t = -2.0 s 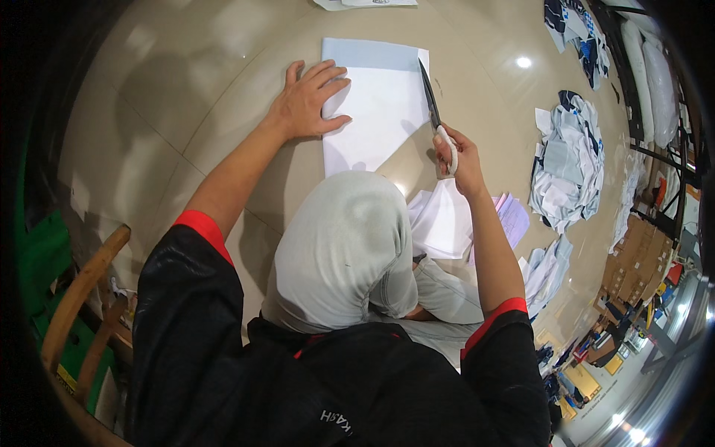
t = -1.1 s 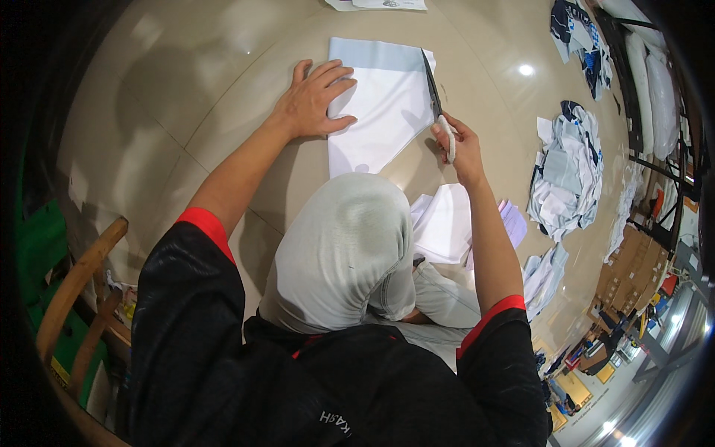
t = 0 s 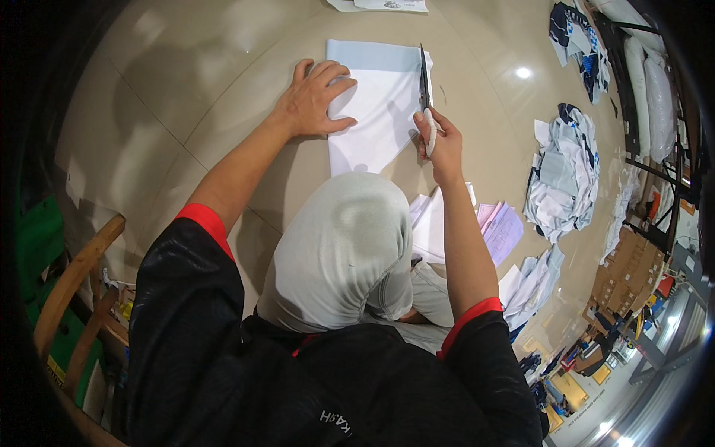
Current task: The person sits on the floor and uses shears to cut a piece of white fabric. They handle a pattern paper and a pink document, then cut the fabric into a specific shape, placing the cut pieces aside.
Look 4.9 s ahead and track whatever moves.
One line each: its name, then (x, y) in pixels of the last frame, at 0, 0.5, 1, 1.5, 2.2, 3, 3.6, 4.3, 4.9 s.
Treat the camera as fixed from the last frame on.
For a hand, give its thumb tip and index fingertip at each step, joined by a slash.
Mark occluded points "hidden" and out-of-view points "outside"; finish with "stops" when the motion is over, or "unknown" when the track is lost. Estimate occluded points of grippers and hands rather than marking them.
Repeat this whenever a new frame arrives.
white-handled shears: (427, 106) (426, 105) (423, 105) (419, 102) (430, 291) (410, 362) (410, 360) (456, 399) (472, 299)
white fabric piece with pale blue band: (375, 106) (375, 107) (372, 107) (372, 107) (362, 89) (539, 261) stops
white fabric scraps: (430, 226) (430, 226) (430, 226) (430, 226) (430, 226) (430, 226) (430, 195) (464, 362) (464, 362)
left hand: (347, 120)/(352, 83) (347, 121)/(351, 84) (347, 120)/(350, 84) (348, 120)/(351, 83) (341, 99)/(337, 71) (423, 236)/(466, 221) (421, 194)/(432, 184) (523, 339)/(523, 323) (476, 271)/(456, 283)
right hand: (415, 115)/(424, 113) (416, 111)/(419, 111) (411, 114)/(420, 111) (414, 106)/(410, 112) (456, 289)/(427, 291) (410, 384)/(393, 358) (399, 379)/(390, 349) (425, 417)/(445, 385) (467, 318)/(484, 311)

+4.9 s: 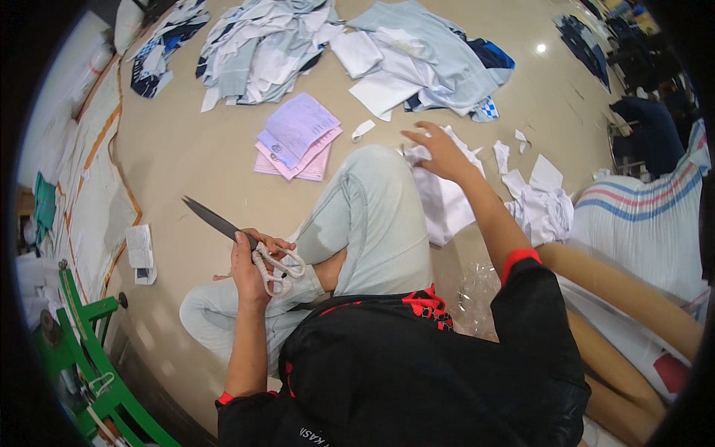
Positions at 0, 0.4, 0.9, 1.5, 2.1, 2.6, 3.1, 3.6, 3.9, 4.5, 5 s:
white-handled shears: (250, 242) (244, 248) (262, 247) (323, 258) (298, 304) stops
white fabric scraps: (447, 190) (446, 184) (441, 185) (545, 200) stops
pink and purple papers: (297, 136) (297, 136) (297, 136) (297, 136) (293, 142) (300, 141) (307, 137) (232, 187) (216, 229) (241, 286) (280, 268)
left hand: (236, 232)/(262, 241) (241, 240)/(258, 247) (262, 237)/(277, 247) (349, 274)/(348, 259) (289, 230)/(298, 226) (290, 225)/(300, 218) (293, 226)/(298, 217) (273, 227)/(227, 213) (227, 227)/(227, 214) (241, 257)/(232, 225) (249, 244)/(252, 234)
right hand: (412, 156)/(402, 133) (404, 175)/(392, 143) (453, 173)/(448, 151) (492, 149)/(493, 139) (304, 141)/(315, 126) (303, 131)/(303, 128) (324, 173)/(324, 156) (247, 179)/(246, 175) (235, 194)/(237, 158) (219, 244)/(203, 222) (239, 242)/(235, 228)

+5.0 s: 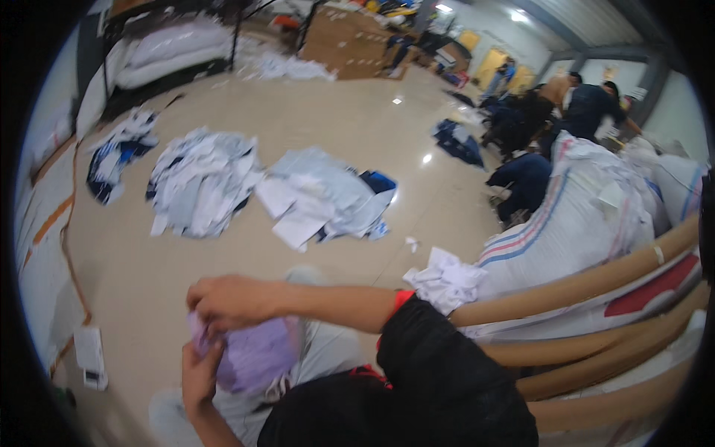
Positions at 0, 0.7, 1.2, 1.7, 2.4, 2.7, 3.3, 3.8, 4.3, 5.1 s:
pink and purple papers: (251, 350) (199, 385) (186, 389) (161, 439) (162, 374) (163, 369) (167, 384) (161, 379) (173, 366) (173, 366)
left hand: (218, 341)/(219, 334) (223, 333)/(219, 315) (196, 359)/(194, 346) (164, 401)/(157, 382) (176, 374)/(174, 361) (179, 371)/(177, 357) (190, 378)/(193, 366) (173, 377)/(173, 355) (196, 367)/(186, 353) (183, 364)/(160, 343)
right hand: (214, 334)/(209, 324) (208, 312)/(205, 307) (216, 300)/(212, 296) (183, 338)/(170, 332) (199, 318)/(191, 296) (207, 312)/(201, 282) (215, 321)/(207, 311) (191, 316)/(187, 308) (217, 323)/(204, 309) (216, 321)/(208, 313)

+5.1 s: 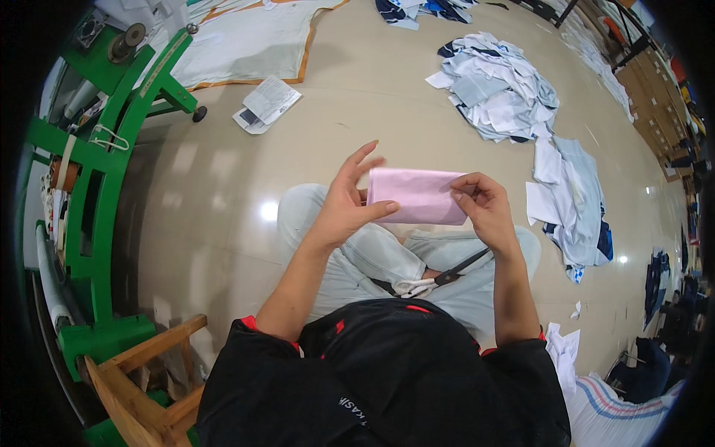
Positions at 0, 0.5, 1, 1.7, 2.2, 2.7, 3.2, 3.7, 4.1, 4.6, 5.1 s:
white fabric piece with pale blue band: (546, 161) (546, 161) (546, 161) (546, 161) (546, 161) (546, 161) (546, 161) (546, 161) (546, 161) (575, 198) (576, 208)
pink and purple papers: (418, 197) (433, 195) (411, 202) (71, 241) (70, 234) (70, 240) hidden hidden hidden hidden hidden
left hand: (391, 194)/(385, 159) (409, 216)/(413, 178) (385, 207)/(378, 192) (72, 261)/(73, 264) (64, 249)/(66, 255) (63, 251)/(70, 269) (150, 169)/(124, 190) (400, 254)/(398, 226) (403, 242)/(396, 220) (405, 249)/(398, 228) (412, 254)/(402, 238)
right hand: (450, 198)/(450, 184) (457, 204)/(461, 172) (444, 196)/(446, 188) (444, 152)/(443, 142) (443, 165)/(442, 154) (446, 168)/(444, 157) (525, 196)/(525, 202) (530, 250)/(537, 244) (499, 163)/(503, 150) (546, 198)/(555, 197) (476, 108)/(480, 93)

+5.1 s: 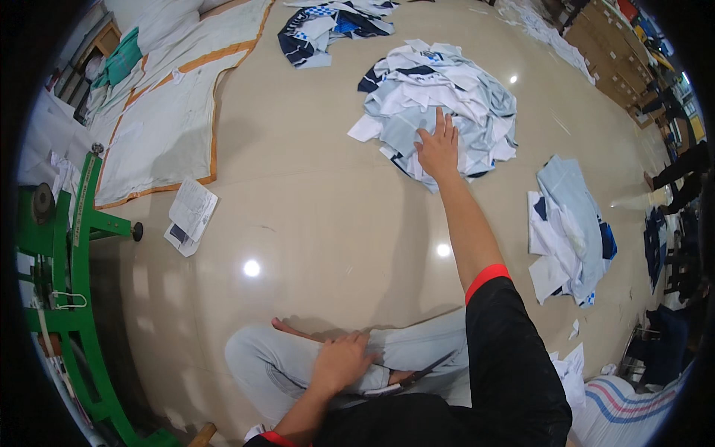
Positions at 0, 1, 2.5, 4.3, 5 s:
white fabric panel with navy bands: (411, 129) (406, 149) (280, 416) outside (413, 415)
left hand: (376, 355)/(363, 337) (390, 354)/(376, 339) (293, 356)/(296, 338) (119, 344)/(170, 202) (255, 266)/(254, 251)
right hand: (418, 147)/(419, 126) (422, 157)/(420, 155) (356, 327)/(330, 289) (345, 405)/(297, 433) (683, 269)/(664, 232)

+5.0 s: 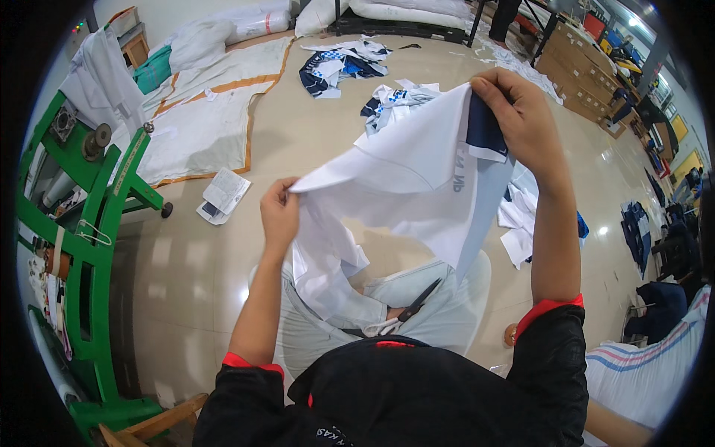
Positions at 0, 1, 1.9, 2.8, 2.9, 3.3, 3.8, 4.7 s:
white fabric panel with navy bands: (397, 184) (284, 151) (296, 216) (302, 230) (303, 229) (302, 229) (298, 227) (296, 214)
left hand: (295, 192)/(296, 182) (183, 142)/(173, 137) (246, 296)/(249, 284) (231, 256)/(230, 260) (230, 256)/(229, 260) (229, 256)/(229, 260) (233, 251)/(223, 245) (293, 249)/(280, 229)
right hand: (475, 82)/(475, 85) (380, 98)/(381, 91) (407, 215)/(400, 214) (359, 166)/(363, 159) (358, 166)/(363, 159) (356, 166)/(362, 159) (372, 174)/(382, 166) (425, 221)/(440, 220)

